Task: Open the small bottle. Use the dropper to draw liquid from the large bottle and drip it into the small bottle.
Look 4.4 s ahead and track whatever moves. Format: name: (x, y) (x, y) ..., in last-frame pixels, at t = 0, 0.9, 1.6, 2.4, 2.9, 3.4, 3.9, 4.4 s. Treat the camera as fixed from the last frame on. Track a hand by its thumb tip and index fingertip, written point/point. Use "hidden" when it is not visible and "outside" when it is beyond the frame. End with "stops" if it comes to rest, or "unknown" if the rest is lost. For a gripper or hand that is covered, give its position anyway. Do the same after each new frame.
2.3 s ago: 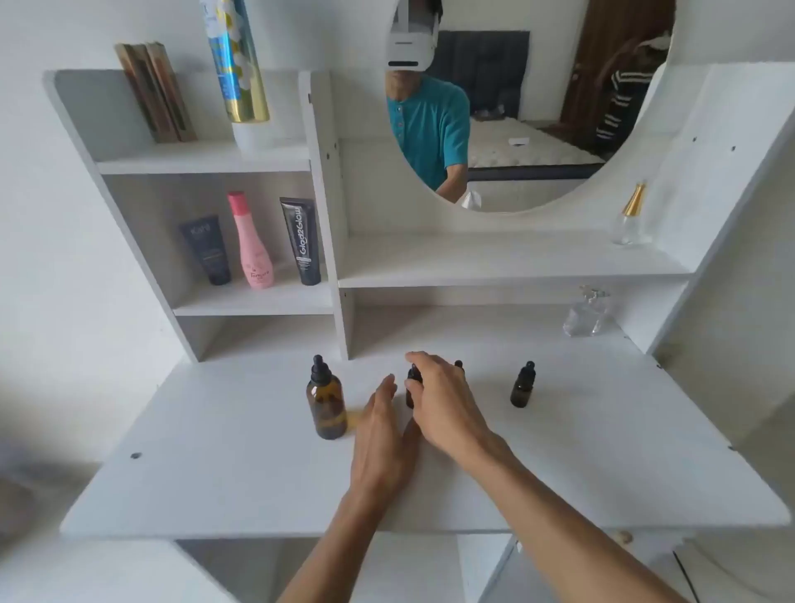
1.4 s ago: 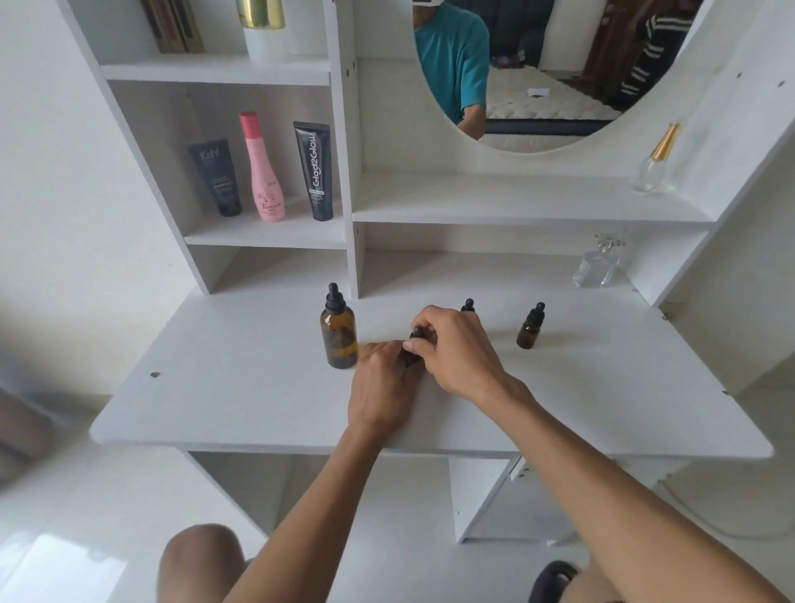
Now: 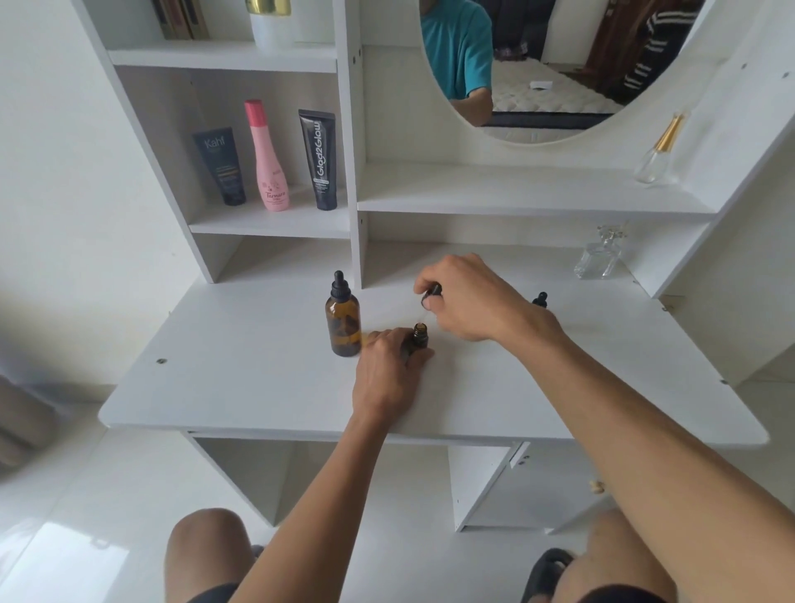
small black dropper cap: (432, 291) (466, 343) (464, 349) (460, 355) hidden hidden hidden hidden
left hand: (425, 348)/(417, 341) (428, 346)/(416, 341) (429, 345)/(418, 341) (404, 362)/(391, 356) (365, 324)/(321, 295) (358, 326)/(333, 298) (361, 331)/(342, 303) (360, 328)/(341, 303)
right hand: (434, 293)/(419, 288) (456, 346)/(462, 338) (449, 351)/(467, 329) (450, 362)/(484, 340) (347, 290)/(360, 264) (329, 288)/(340, 285) (339, 296)/(338, 276) (331, 293)/(338, 275)

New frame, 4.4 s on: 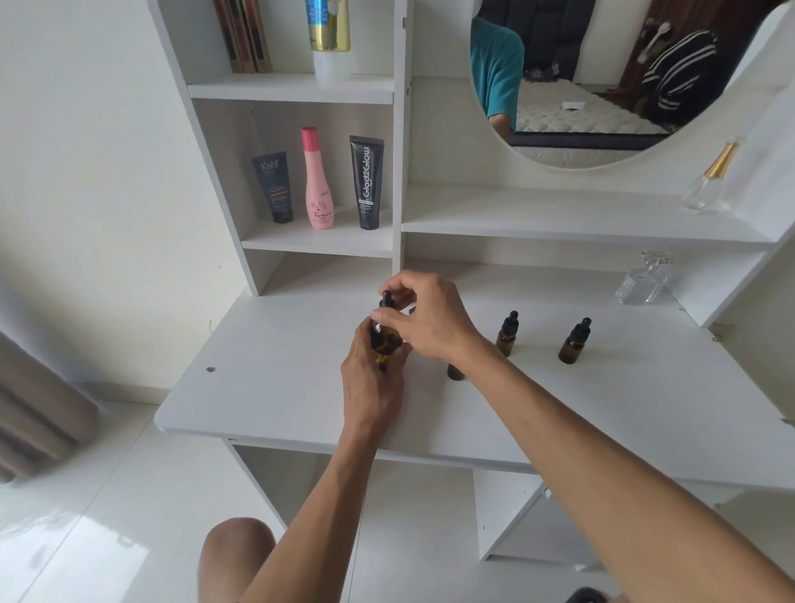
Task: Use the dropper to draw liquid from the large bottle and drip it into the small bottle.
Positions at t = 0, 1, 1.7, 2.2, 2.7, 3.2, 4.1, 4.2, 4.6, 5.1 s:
large black dropper cap with glass pipette: (388, 302) (387, 302) (387, 302) (386, 302) (392, 271) (386, 295) (389, 290) (392, 277) (438, 243) (513, 279)
right hand: (377, 311)/(383, 294) (369, 315)/(384, 294) (375, 315)/(383, 297) (382, 316)/(379, 291) (387, 257)/(384, 254) (378, 272)/(379, 287) (383, 271)/(381, 280) (385, 257)/(384, 264) (441, 216)/(436, 222) (521, 252)/(512, 260)

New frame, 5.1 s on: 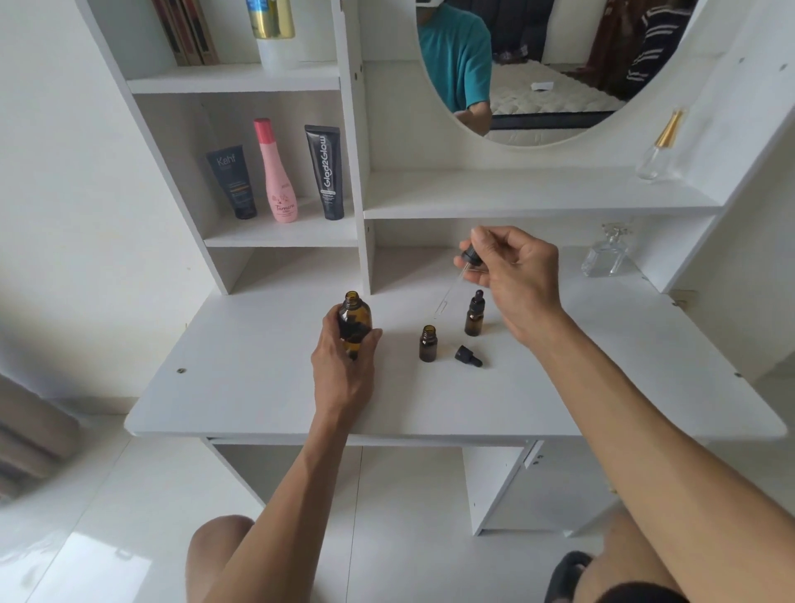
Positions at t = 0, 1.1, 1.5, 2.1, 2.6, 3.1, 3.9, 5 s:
large black dropper cap with glass pipette: (472, 257) (453, 273) (449, 275) (441, 275) (442, 272) (383, 223) (351, 249) (351, 299)
right hand: (476, 230)/(469, 239) (454, 247)/(452, 260) (448, 250)/(448, 265) (435, 248)/(440, 264) (436, 245)/(440, 261) (384, 195)/(382, 206) (340, 225)/(344, 236) (336, 278)/(345, 286)

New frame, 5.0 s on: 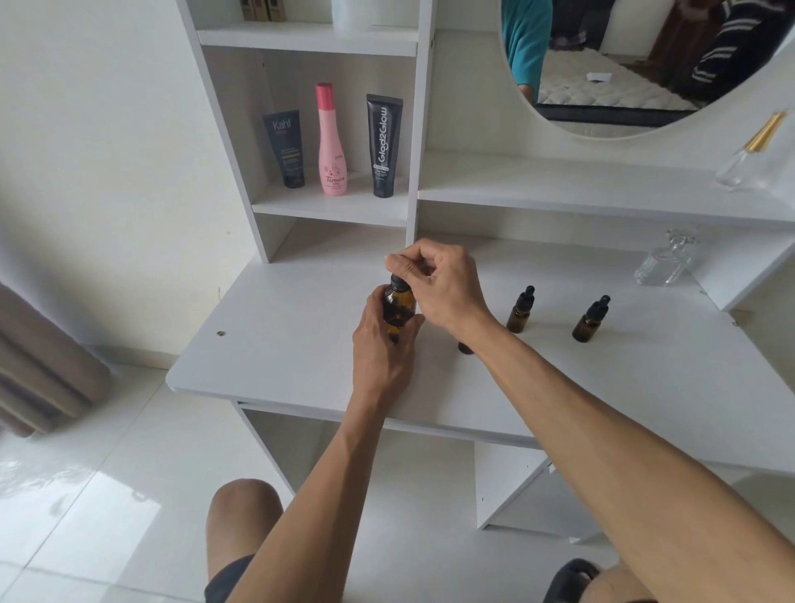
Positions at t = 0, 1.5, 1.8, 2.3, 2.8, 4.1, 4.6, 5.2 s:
large black dropper cap with glass pipette: (400, 281) (524, 248) (518, 259) (508, 265) (499, 269) (501, 244) (429, 195) (409, 228)
right hand: (388, 257)/(395, 267) (528, 214)/(524, 231) (521, 229)/(517, 244) (511, 235)/(508, 249) (498, 241)/(499, 258) (503, 215)/(500, 228) (431, 163)/(423, 174) (406, 202)/(404, 212)

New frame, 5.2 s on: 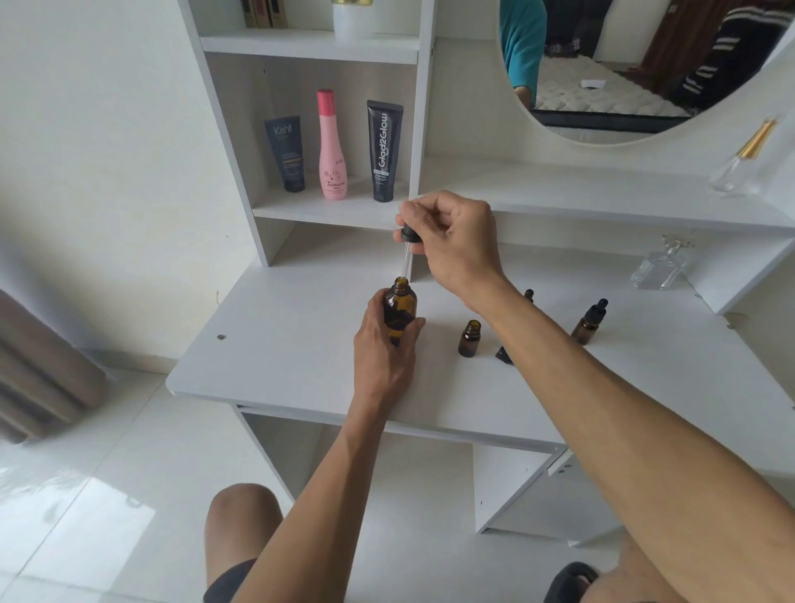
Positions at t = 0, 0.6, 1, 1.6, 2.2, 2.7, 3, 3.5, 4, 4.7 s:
large black dropper cap with glass pipette: (410, 233) (401, 279) (401, 284) (406, 263) (440, 213) (508, 232) (524, 256) (513, 267) (503, 271) (496, 272)
right hand: (408, 206)/(405, 217) (392, 254)/(398, 269) (391, 259)/(397, 272) (399, 239)/(402, 253) (445, 181)/(442, 193) (521, 199)/(512, 213) (536, 226)/(528, 240) (521, 237)/(517, 251) (508, 243)/(505, 259) (496, 242)/(499, 260)

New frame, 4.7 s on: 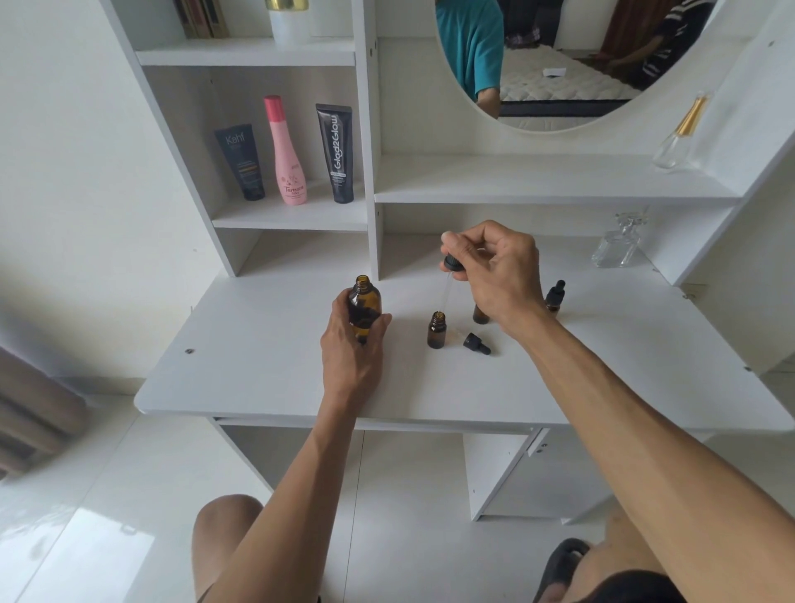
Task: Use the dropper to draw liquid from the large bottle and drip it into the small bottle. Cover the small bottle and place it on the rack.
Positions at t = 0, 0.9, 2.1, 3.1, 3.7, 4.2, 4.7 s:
small black dropper cap: (476, 343) (476, 343) (476, 343) (476, 343) (476, 343) (475, 341) (491, 292)
large black dropper cap with glass pipette: (453, 262) (450, 263) (368, 226) (361, 283) (360, 276) stops
left hand: (383, 314)/(357, 289) (383, 314)/(358, 289) (384, 316)/(361, 291) (381, 317)/(361, 290) (387, 318)/(358, 290) (422, 336)/(397, 314) (451, 338)/(430, 313)
right hand: (447, 234)/(453, 251) (442, 233)/(450, 252) (358, 199)/(363, 210) (341, 265)/(358, 268) (426, 255)/(429, 260) (460, 348)/(472, 321) (478, 298)/(482, 286)

